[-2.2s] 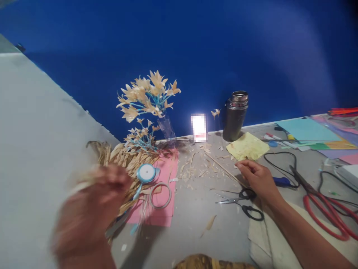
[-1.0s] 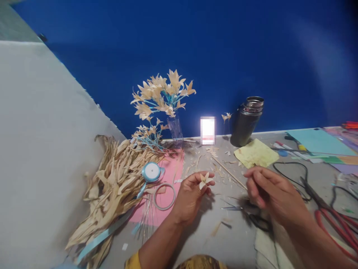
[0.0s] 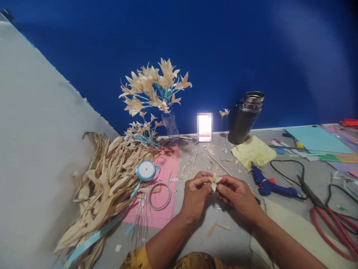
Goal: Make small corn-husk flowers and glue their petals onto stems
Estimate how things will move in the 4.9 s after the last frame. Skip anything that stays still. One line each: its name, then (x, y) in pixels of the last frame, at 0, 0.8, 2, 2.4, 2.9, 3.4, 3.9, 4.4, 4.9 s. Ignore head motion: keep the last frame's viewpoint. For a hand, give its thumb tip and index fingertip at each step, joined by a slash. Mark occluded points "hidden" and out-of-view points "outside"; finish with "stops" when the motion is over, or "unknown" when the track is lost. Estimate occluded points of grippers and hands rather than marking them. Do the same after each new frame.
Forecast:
small corn-husk flower: (214, 182) (216, 184) (205, 178) (204, 180) (205, 180) (206, 181) (202, 179) (206, 181) (205, 175)
left hand: (217, 185)/(218, 186) (218, 189)/(219, 188) (204, 183)/(208, 185) (208, 180)/(206, 188) (207, 183)/(206, 186) (210, 185)/(208, 188) (211, 181)/(207, 185) (212, 182)/(206, 182) (209, 179)/(202, 181)
right hand: (215, 185)/(215, 188) (215, 188)/(217, 191) (220, 186)/(220, 186) (220, 186)/(219, 187) (219, 187)/(218, 190) (218, 187)/(217, 190) (219, 186)/(218, 188) (219, 186)/(217, 189) (229, 166)/(229, 171)

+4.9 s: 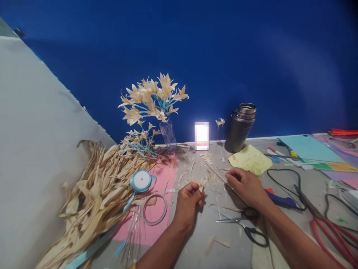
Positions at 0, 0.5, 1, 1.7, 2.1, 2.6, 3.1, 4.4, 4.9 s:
small corn-husk flower: (202, 185) (196, 182) (195, 182) (201, 187) (206, 190) (206, 190) (203, 188) (233, 155) (240, 161)
blue hot glue gun: (278, 200) (278, 200) (278, 200) (278, 200) (278, 200) (278, 200) (278, 200) (272, 179) (261, 182)
left hand: (206, 190)/(200, 192) (201, 186)/(195, 188) (199, 185)/(194, 188) (205, 191)/(202, 192) (210, 194)/(204, 196) (210, 195)/(203, 197) (207, 193)/(201, 194) (236, 155)/(229, 156) (244, 159)/(235, 159)
right hand: (227, 175)/(226, 181) (212, 163)/(214, 165) (213, 164)/(211, 164) (210, 191)/(208, 193) (210, 194)/(209, 193) (211, 195)/(210, 194) (212, 189)/(212, 194) (271, 190)/(266, 179) (264, 193)/(254, 184)

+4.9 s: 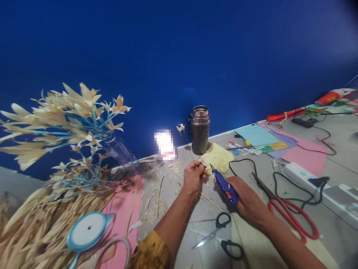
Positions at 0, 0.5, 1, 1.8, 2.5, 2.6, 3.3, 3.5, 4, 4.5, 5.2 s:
small corn-husk flower: (205, 167) (205, 167) (204, 166) (203, 163) (206, 165) (208, 167) (211, 169) (211, 168) (217, 172) stops
blue hot glue gun: (225, 187) (221, 188) (221, 188) (224, 185) (226, 190) (227, 190) (228, 194) stops
left hand: (207, 164)/(201, 166) (208, 165)/(201, 167) (207, 164)/(199, 166) (206, 165)/(199, 166) (209, 166)/(202, 168) (211, 167)/(205, 168) (215, 169)/(209, 171) (217, 171)/(212, 173) (220, 174)/(214, 173) (224, 175)/(222, 179) (225, 175)/(223, 180)
right hand: (231, 194)/(221, 188) (232, 195)/(221, 184) (233, 194)/(221, 183) (235, 192)/(223, 180) (239, 197)/(226, 181) (236, 189)/(225, 178) (221, 170)/(218, 172) (225, 168)/(225, 168) (231, 168)/(232, 167) (224, 170)/(225, 169) (222, 170)/(223, 170)

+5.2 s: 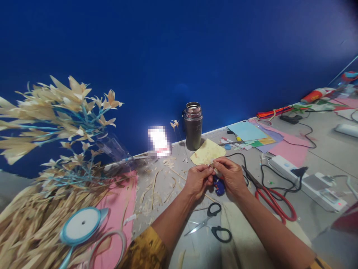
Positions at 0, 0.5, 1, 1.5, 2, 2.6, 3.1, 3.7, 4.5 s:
left hand: (216, 168)/(214, 173) (215, 168)/(213, 173) (207, 166)/(210, 169) (208, 168)/(213, 171) (206, 169)/(211, 172) (206, 168)/(209, 171) (212, 170)/(209, 170) (214, 172)/(209, 172) (211, 170)/(206, 168)
right hand: (213, 164)/(214, 163) (212, 164)/(213, 164) (212, 167)/(213, 167) (212, 168)/(213, 169) (211, 168)/(213, 169) (214, 166)/(215, 171) (216, 167)/(216, 171) (216, 168)/(217, 172) (217, 164)/(215, 169)

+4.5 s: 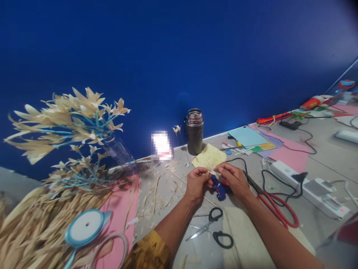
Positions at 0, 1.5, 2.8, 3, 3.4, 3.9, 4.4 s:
small corn-husk flower: (213, 172) (212, 172) (186, 208) (173, 216) (157, 218) (145, 204) (149, 209)
left hand: (212, 174)/(207, 172) (212, 173)/(208, 174) (191, 218)/(192, 209) (179, 230)/(181, 214) (160, 221)/(156, 228) (150, 212)/(147, 215) (157, 214)/(155, 217)
right hand: (218, 167)/(216, 173) (213, 176)/(212, 178) (196, 202)/(181, 188) (178, 211)/(176, 214) (197, 183)/(193, 183) (199, 181)/(199, 182) (186, 209)/(189, 211)

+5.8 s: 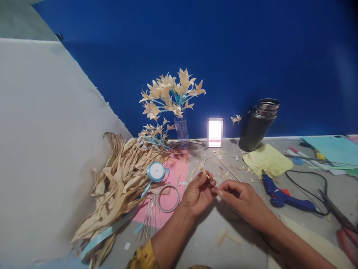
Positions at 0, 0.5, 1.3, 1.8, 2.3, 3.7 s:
small corn-husk flower: (203, 171) (206, 174) (207, 175) (209, 176) (214, 180) (210, 176)
left hand: (207, 175)/(207, 174) (210, 177)/(210, 178) (212, 179)/(211, 181) (213, 179)/(212, 182) (215, 182)/(214, 184) (217, 183)/(213, 186)

